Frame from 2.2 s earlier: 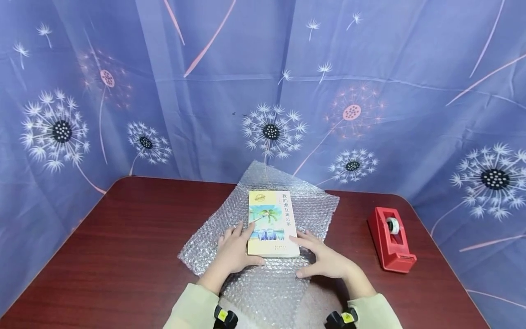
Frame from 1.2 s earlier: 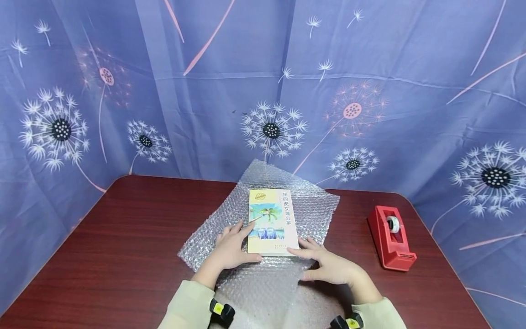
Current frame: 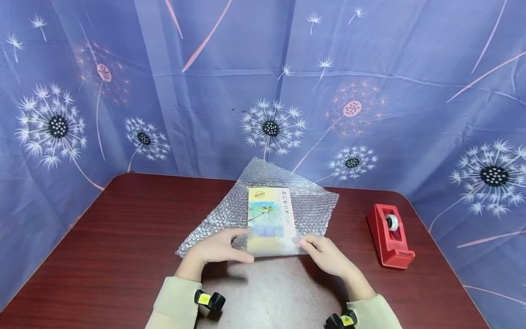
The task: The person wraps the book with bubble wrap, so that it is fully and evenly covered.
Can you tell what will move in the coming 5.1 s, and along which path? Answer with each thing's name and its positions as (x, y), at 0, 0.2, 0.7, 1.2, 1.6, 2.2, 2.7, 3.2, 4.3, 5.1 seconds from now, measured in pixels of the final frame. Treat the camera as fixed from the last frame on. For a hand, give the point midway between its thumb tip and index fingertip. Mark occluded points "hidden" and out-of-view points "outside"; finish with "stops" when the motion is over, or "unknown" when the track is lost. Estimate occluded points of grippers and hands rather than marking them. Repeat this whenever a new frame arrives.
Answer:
left hand: (255, 241) (253, 243) (253, 236) (252, 235) (250, 228) (253, 224) (254, 234) (259, 234) (264, 238) (264, 239)

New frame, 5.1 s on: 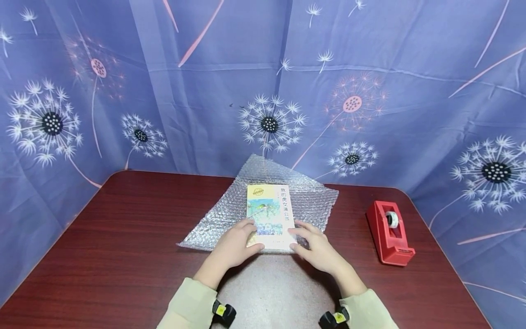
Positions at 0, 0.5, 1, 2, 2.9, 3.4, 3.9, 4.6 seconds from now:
right hand: (293, 238) (308, 227) (314, 221) (306, 215) (292, 230) (286, 231) (285, 232) unknown

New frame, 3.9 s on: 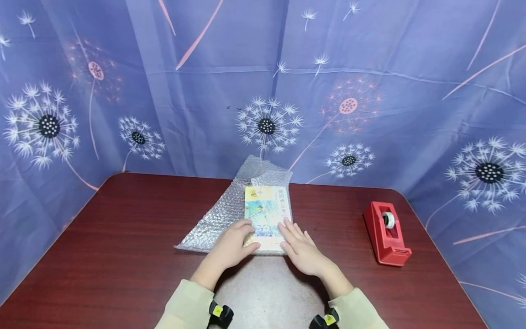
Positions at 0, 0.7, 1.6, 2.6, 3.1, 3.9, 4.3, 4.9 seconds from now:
left hand: (260, 236) (253, 227) (225, 217) (206, 231) (204, 217) (215, 209) (225, 207) (231, 206)

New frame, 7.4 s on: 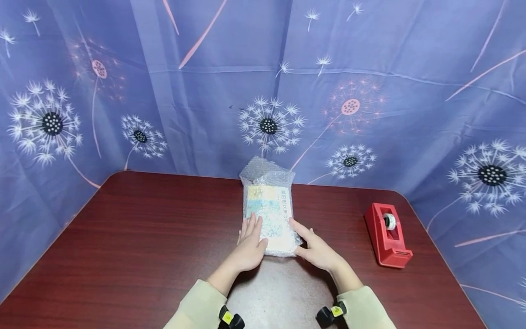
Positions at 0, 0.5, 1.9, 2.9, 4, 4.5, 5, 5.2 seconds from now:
left hand: (266, 227) (287, 235) (284, 237) (282, 223) (279, 218) unknown
right hand: (293, 234) (293, 235) (286, 238) (288, 237) (288, 237) (289, 239) (288, 247) (287, 248)

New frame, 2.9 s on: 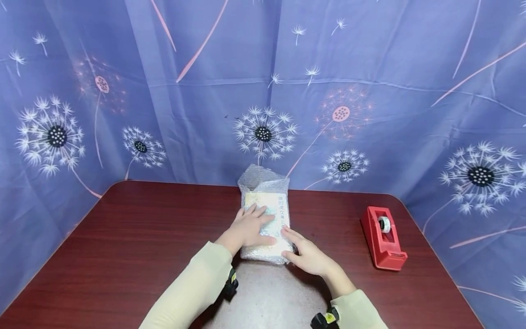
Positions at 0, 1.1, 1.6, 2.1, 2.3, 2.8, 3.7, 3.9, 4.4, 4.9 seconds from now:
bubble wrap sheet: (265, 217) (265, 217) (265, 219) (266, 222) (267, 223) (267, 224) (267, 224) (267, 223) (268, 228) (268, 231)
right hand: (285, 241) (284, 241) (285, 242) (284, 251) stops

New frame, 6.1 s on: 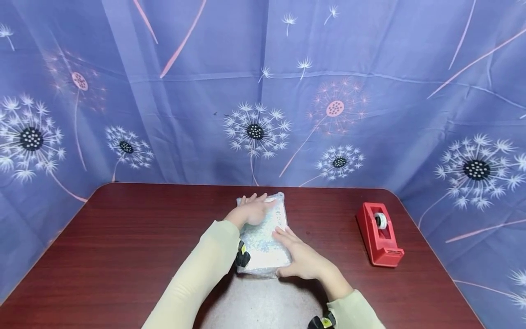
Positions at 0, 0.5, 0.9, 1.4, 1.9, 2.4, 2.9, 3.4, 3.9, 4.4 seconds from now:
left hand: (273, 205) (277, 212) (269, 212) (267, 218) (268, 227) (272, 243) stops

